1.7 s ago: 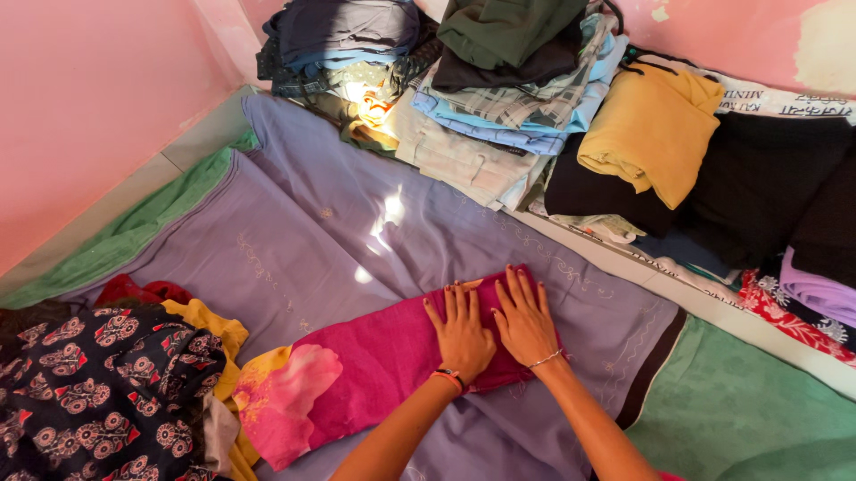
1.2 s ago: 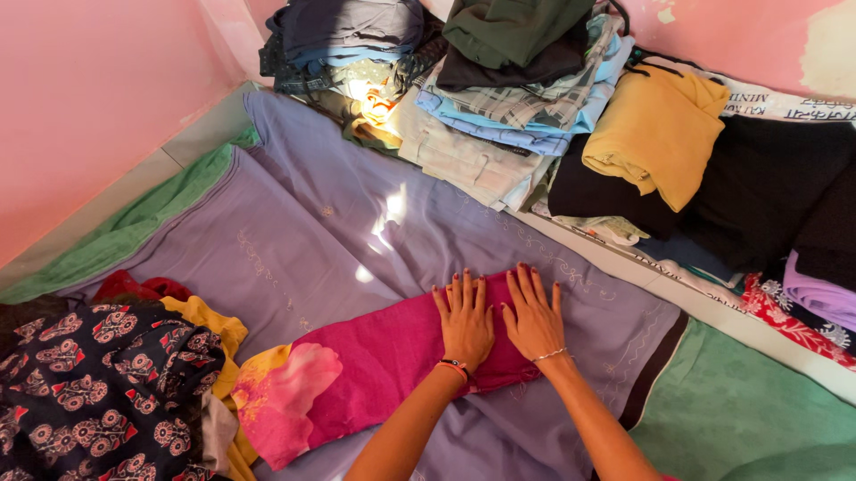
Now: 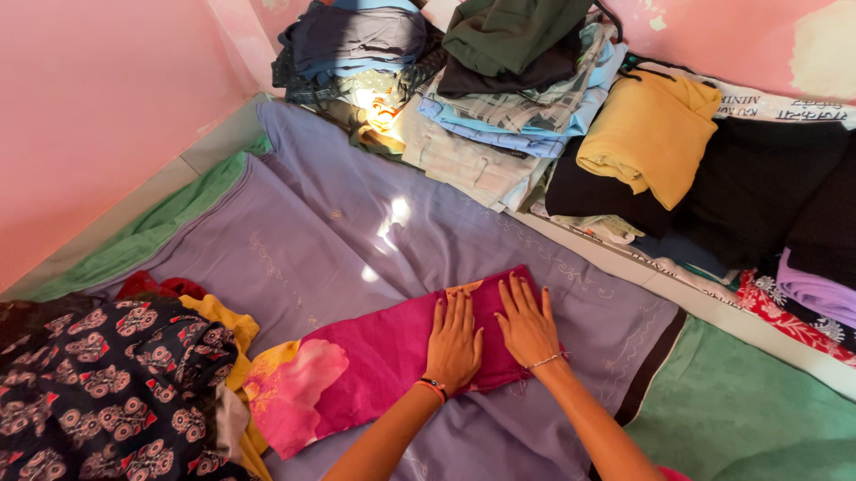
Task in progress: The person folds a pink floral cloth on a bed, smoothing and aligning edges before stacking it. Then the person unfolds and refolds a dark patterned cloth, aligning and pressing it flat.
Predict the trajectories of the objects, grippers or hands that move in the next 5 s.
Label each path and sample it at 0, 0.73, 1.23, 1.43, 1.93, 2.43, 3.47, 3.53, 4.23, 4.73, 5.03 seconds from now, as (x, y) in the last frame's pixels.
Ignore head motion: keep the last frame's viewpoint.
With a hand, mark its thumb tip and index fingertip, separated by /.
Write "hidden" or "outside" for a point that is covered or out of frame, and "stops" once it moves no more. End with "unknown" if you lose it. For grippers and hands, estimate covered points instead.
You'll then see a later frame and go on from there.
pink floral cloth: (401, 355) (401, 355) (401, 355) (401, 355) (403, 356) (411, 349) (427, 348) (427, 348) (422, 351) stops
left hand: (482, 330)/(467, 296) (471, 373)/(459, 330) (474, 391)/(466, 343) (477, 341)/(473, 306) (484, 334)/(465, 298) (504, 350)/(482, 309) (442, 298)/(451, 293) (447, 306)/(453, 301) (451, 336)/(430, 314) (457, 329)/(433, 298) (451, 339)/(425, 317)
right hand: (496, 316)/(504, 282) (490, 348)/(497, 310) (492, 365)/(500, 336) (500, 334)/(501, 306) (525, 320)/(533, 295) (548, 314)/(541, 286) (466, 343)/(454, 321) (472, 339)/(458, 323) (498, 321)/(494, 315) (475, 339)/(475, 308) (469, 349)/(467, 312)

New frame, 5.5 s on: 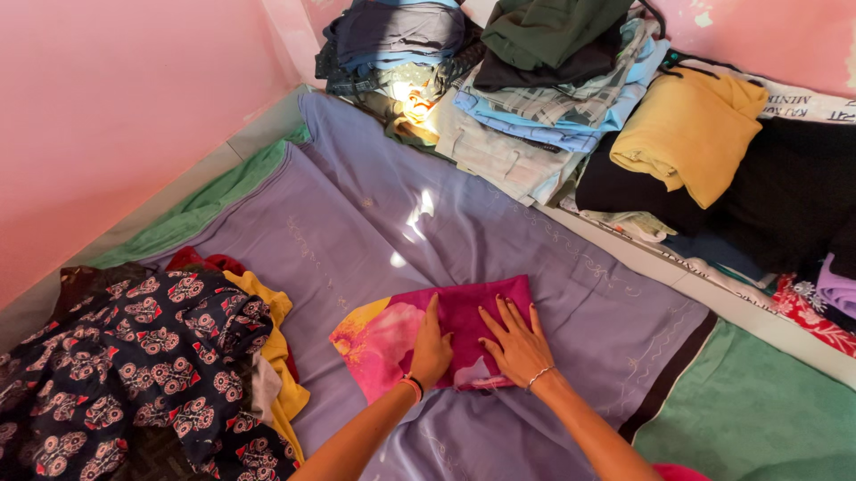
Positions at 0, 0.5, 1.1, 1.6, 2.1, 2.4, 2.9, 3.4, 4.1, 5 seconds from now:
pink floral cloth: (439, 337) (434, 337) (433, 337) (428, 339) (430, 339) (431, 339) (521, 327) (462, 356) (459, 363) (463, 324)
left hand: (448, 333)/(435, 292) (443, 335)/(446, 295) (477, 321)/(467, 289) (474, 330)/(451, 297) (475, 339)/(458, 301) (476, 357)/(457, 320) (518, 315)/(531, 303) (425, 321)/(451, 328) (432, 356)/(418, 346) (466, 311)/(460, 274)
right hand: (483, 340)/(483, 306) (468, 346)/(466, 311) (478, 341)/(477, 306) (493, 324)/(495, 293) (511, 319)/(533, 295) (515, 323)/(531, 303) (565, 278)/(555, 251) (440, 374)/(434, 325) (487, 336)/(508, 310) (485, 306)/(481, 270)

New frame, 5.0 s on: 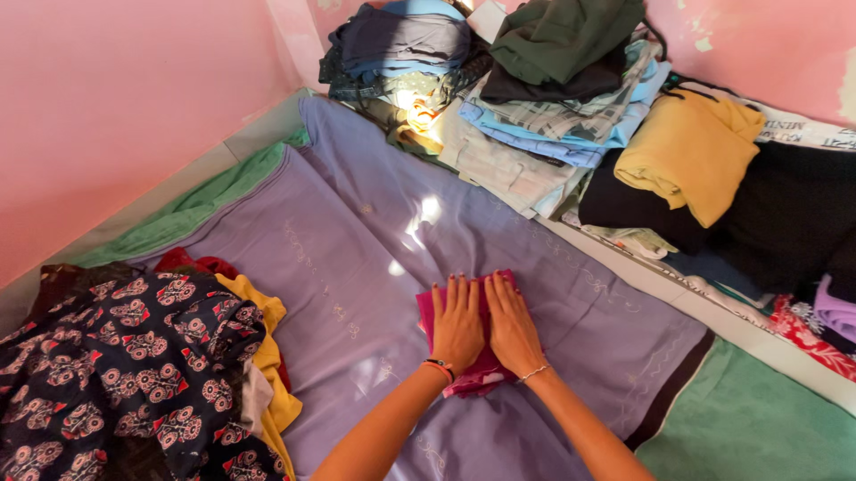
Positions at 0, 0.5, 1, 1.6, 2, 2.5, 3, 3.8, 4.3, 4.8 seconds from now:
left hand: (475, 319)/(470, 282) (475, 326)/(446, 297) (473, 324)/(449, 290) (472, 342)/(464, 305) (464, 354)/(434, 322) (475, 355)/(449, 320) (470, 318)/(460, 289) (465, 341)/(451, 305) (458, 370)/(436, 329) (477, 362)/(458, 322)
right hand: (495, 315)/(492, 279) (481, 325)/(480, 291) (480, 316)/(481, 284) (476, 330)/(473, 299) (495, 325)/(505, 292) (489, 349)/(486, 314) (476, 321)/(472, 290) (484, 353)/(488, 316) (497, 343)/(517, 309) (490, 344)/(505, 307)

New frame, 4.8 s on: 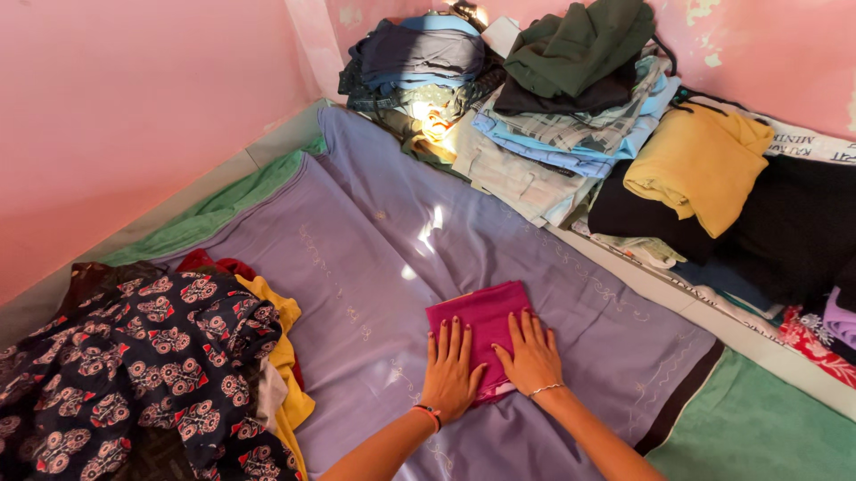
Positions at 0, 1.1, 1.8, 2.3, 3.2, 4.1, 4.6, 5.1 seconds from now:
pink floral cloth: (484, 339) (484, 339) (484, 339) (484, 342) (439, 201) (451, 241) stops
left hand: (484, 364)/(466, 324) (467, 327)/(442, 299) (471, 366)/(448, 330) (456, 378)/(442, 345) (380, 229)/(373, 228) (448, 301)/(441, 269) (423, 340)/(422, 301) (247, 386)/(237, 359)
right hand: (497, 346)/(513, 311) (497, 322)/(510, 292) (505, 344)/(515, 311) (518, 349)/(542, 324) (463, 217)/(457, 214) (445, 270)/(446, 247) (447, 324)/(454, 294) (309, 368)/(305, 338)

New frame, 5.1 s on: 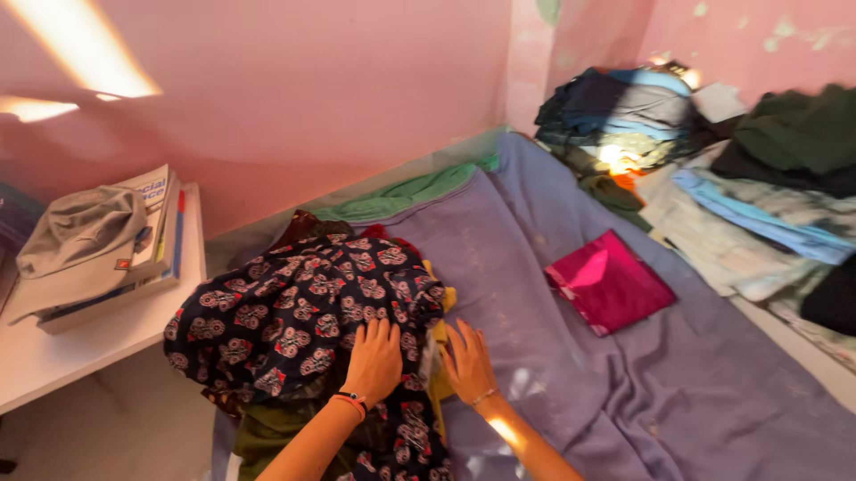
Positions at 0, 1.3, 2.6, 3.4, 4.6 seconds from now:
dark navy cloth with red and white motifs: (305, 321) (326, 325) (313, 319) (377, 350) (391, 337)
left hand: (394, 349)/(393, 323) (405, 319)/(397, 321) (444, 326)/(442, 312) (527, 325)/(542, 314) (494, 287)/(471, 301)
right hand: (446, 352)/(450, 324) (444, 338)/(442, 316) (472, 328)/(463, 271) (497, 356)/(489, 336) (501, 374)/(498, 308)

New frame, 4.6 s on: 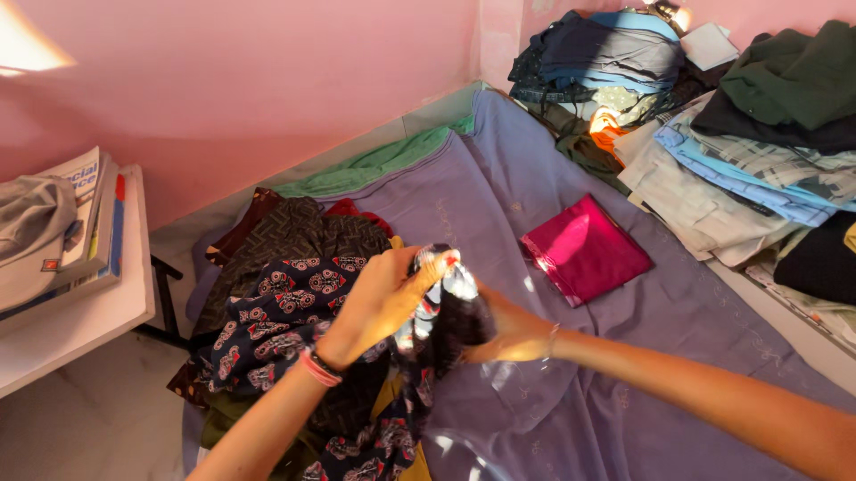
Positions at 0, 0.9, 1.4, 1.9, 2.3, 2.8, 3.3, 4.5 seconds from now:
dark navy cloth with red and white motifs: (350, 321) (412, 310) (333, 267) (474, 348) (493, 348) (533, 341) (538, 356) (548, 352)
left hand: (450, 264)/(428, 280) (313, 224)/(333, 241) (330, 143)/(313, 131) (508, 255)/(536, 185) (512, 245)/(520, 187) (571, 190)/(550, 141) (524, 261)/(551, 208) (472, 295)/(465, 270)
right hand: (469, 354)/(465, 284) (523, 343)/(520, 314) (504, 430)/(468, 415) (621, 432)/(598, 418) (653, 443)/(633, 432) (678, 436)/(690, 441) (749, 432)/(757, 427) (609, 290)/(618, 282)

